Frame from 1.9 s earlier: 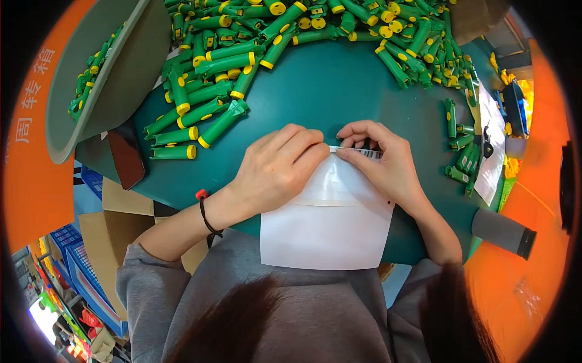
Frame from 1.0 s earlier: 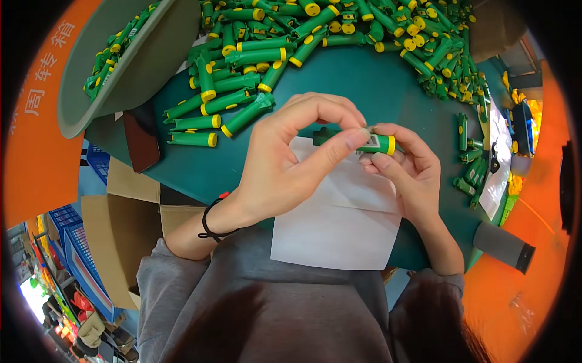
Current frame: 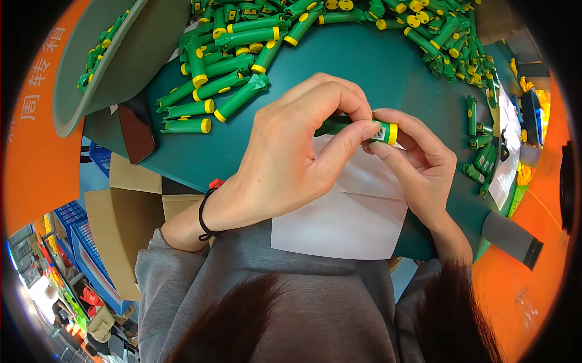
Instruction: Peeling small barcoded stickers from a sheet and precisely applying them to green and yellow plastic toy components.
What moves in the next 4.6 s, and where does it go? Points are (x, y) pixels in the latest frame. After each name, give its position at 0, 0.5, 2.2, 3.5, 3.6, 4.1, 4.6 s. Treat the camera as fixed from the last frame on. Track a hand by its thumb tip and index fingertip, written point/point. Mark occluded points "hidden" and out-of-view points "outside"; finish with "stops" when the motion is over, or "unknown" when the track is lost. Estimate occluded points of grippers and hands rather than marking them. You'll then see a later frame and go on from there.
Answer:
green toy tube with yellow cap: hidden hidden hidden (369, 131) (367, 136) (365, 140) (364, 143)
small barcode sticker: hidden hidden (362, 135) (387, 138) (387, 141) (389, 144) (384, 142)
left hand: (361, 127)/(360, 122) (363, 121)/(354, 100) (342, 141)/(352, 132) (367, 136)/(367, 124) (370, 140)/(369, 127) (372, 141)/(371, 128) (377, 141)/(373, 123)
right hand: (376, 149)/(377, 108) (374, 155)/(376, 113) (373, 142)/(372, 132) (388, 149)/(390, 112) (387, 156)/(392, 116) (386, 159)/(392, 119) (385, 160)/(391, 121)

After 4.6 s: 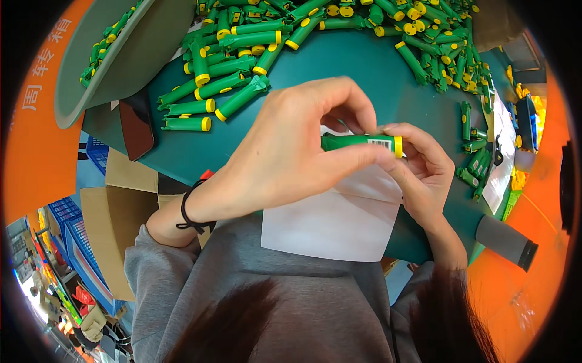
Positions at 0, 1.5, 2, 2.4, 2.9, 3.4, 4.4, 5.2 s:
green toy tube with yellow cap: (411, 63) (411, 63) (412, 59) (394, 99) (381, 135) (382, 140) (85, 33) hidden
small barcode sticker: hidden (360, 139) (354, 116) (352, 91) (395, 144) (392, 146) (83, 32) hidden
left hand: (373, 142)/(370, 125) (339, 145)/(348, 134) (340, 117)/(339, 111) (337, 92)/(333, 83) (373, 140)/(376, 129) (370, 140)/(370, 130) (98, 14)/(120, 12) (350, 146)/(350, 136)
right hand: (381, 162)/(387, 124) (377, 144)/(375, 140) (408, 62)/(421, 53) (399, 114)/(396, 87) (382, 157)/(394, 122) (379, 160)/(389, 122) (391, 158)/(395, 130) (381, 145)/(381, 137)

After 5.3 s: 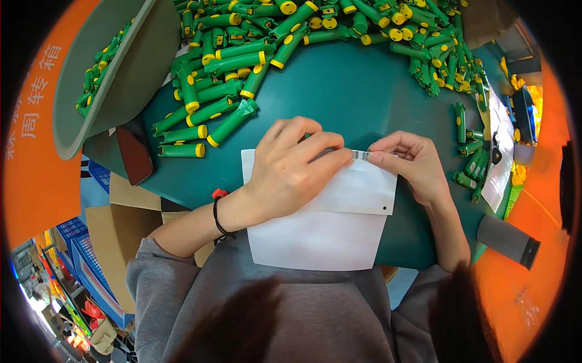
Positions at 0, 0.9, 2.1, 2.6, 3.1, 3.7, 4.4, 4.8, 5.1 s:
green toy tube without cap: hidden hidden (349, 146) (344, 155) (346, 157) (346, 162) (473, 137) (474, 149) (474, 149)
small barcode sticker: (356, 154) (351, 148) (367, 157) (371, 161) (374, 165) (369, 164) (488, 142) hidden hidden
left hand: (340, 163)/(342, 153) (336, 147)/(335, 142) (342, 158)/(342, 132) unknown
right hand: (372, 158)/(372, 150) (444, 93)/(442, 79) (370, 168)/(375, 133) (369, 177)/(372, 142) (369, 177)/(374, 143) (366, 181)/(367, 148) (478, 150)/(481, 135) (387, 153)/(392, 137) (378, 155)/(378, 152)

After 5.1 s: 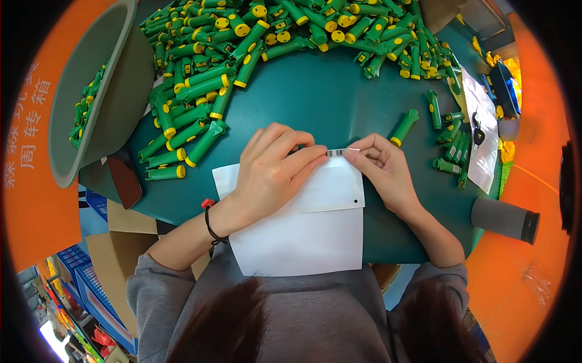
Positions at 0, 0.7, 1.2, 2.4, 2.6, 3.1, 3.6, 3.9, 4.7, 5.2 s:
white barcode sticker sheet: (296, 214) (293, 213) (289, 217) (289, 217) (289, 217) (287, 215) (279, 217) (278, 216) (271, 215) (271, 215)
green toy tube with yellow cap: (404, 128) (404, 128) (362, 127) (324, 160) (322, 162) hidden hidden hidden hidden hidden
green toy tube with yellow cap: hidden hidden hidden hidden hidden hidden hidden hidden (354, 95) (330, 137)
small barcode sticker: (340, 149) (340, 149) (340, 149) (340, 149) (340, 149) (340, 149) (340, 154) (334, 157) (316, 140) (310, 137)
left hand: (317, 162)/(319, 151) (315, 160)/(316, 153) (315, 151)/(312, 143) (325, 159)/(321, 147) (334, 151)/(331, 148) (94, 87)/(77, 75) (322, 163)/(328, 150) (318, 164)/(322, 155) (303, 142)/(299, 137) (295, 140)/(290, 132)
right hand: (348, 154)/(349, 152) (362, 150)/(367, 146) (383, 141)/(386, 119) (353, 174)/(350, 142) (349, 176)/(345, 144) (350, 162)/(355, 144) (350, 155)/(345, 152) (347, 155)/(340, 156) (365, 96)/(365, 79) (345, 146)/(336, 123)

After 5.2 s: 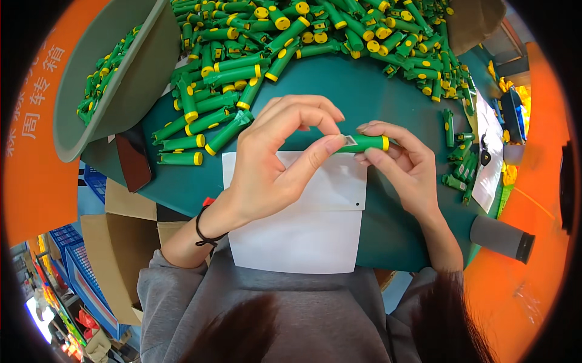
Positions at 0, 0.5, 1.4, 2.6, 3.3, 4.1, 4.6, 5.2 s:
white barcode sticker sheet: (296, 212) (296, 212) (296, 212) (295, 210) (317, 210) (329, 205) (333, 205) (328, 216)
green toy tube with yellow cap: (358, 143) (345, 164) (345, 166) hidden hidden hidden hidden hidden
small barcode sticker: (349, 141) (367, 168) (362, 170) hidden hidden hidden hidden hidden
left hand: (331, 141)/(328, 133) (345, 167)/(344, 158) (344, 167)/(342, 157) (98, 88)/(84, 73) (240, 170)/(242, 161) (234, 165)/(240, 157) (249, 169)/(249, 142) (256, 195)/(269, 174)
right hand: (371, 154)/(366, 130) (366, 182)/(370, 150) (363, 183)/(365, 150) (360, 184)/(370, 159) (389, 174)/(392, 160) (384, 174)/(377, 170) (401, 184)/(390, 181) (407, 189)/(393, 167)

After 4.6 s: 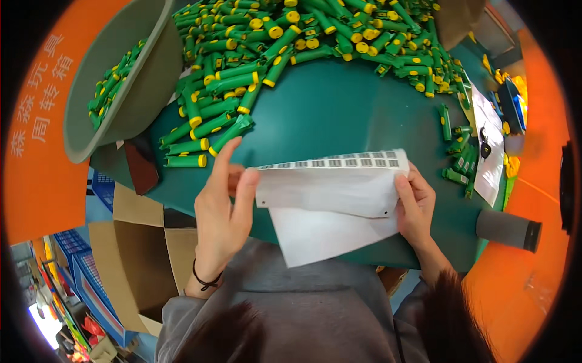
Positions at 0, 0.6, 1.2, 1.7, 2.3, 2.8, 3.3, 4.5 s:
white barcode sticker sheet: (329, 201) (326, 212) (337, 197) (327, 200) (325, 218) (339, 214) (326, 210) (324, 216)
left hand: (248, 170)/(248, 145) (255, 194)/(267, 175) (253, 207)/(262, 191) (278, 197)/(275, 166) (280, 179)/(282, 168) (300, 171)/(300, 152) (293, 168)/(298, 148) (226, 153)/(206, 119)
right hand: (398, 179)/(386, 177) (404, 184)/(390, 165) (406, 182)/(389, 164) (391, 187)/(398, 152) (390, 185)/(393, 181) (337, 173)/(333, 158) (327, 163)/(321, 149) (252, 167)/(265, 146)

